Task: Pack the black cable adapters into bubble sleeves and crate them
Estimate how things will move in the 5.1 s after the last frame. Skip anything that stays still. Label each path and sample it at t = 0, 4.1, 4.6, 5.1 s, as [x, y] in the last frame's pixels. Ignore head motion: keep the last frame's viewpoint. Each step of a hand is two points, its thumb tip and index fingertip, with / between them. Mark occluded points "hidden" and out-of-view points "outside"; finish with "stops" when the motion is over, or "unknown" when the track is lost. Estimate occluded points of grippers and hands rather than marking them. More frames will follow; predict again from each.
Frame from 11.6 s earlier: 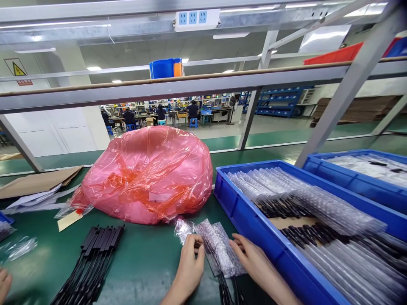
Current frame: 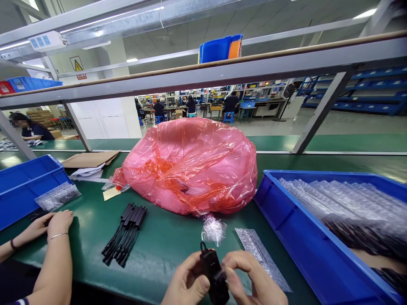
left hand: [206, 277]/[214, 253] [163, 248]/[168, 249] [169, 262]/[173, 266] [194, 228]/[191, 234]

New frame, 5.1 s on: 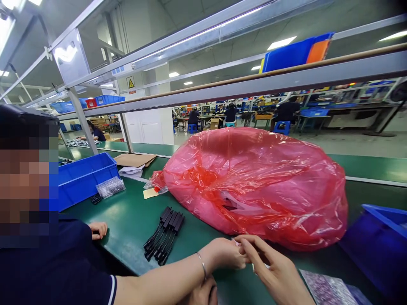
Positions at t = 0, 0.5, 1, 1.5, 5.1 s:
crumpled wad of clear film: [270, 264] [267, 263] [254, 258] hidden hidden
left hand: [239, 250]/[237, 256] [245, 258]/[241, 259] [231, 262]/[235, 254] [228, 215]/[230, 213] [243, 297]/[240, 262]
right hand: [241, 242]/[238, 243] [285, 272]/[278, 269] [263, 270]/[252, 253] [231, 238]/[232, 230] [279, 276]/[277, 288]

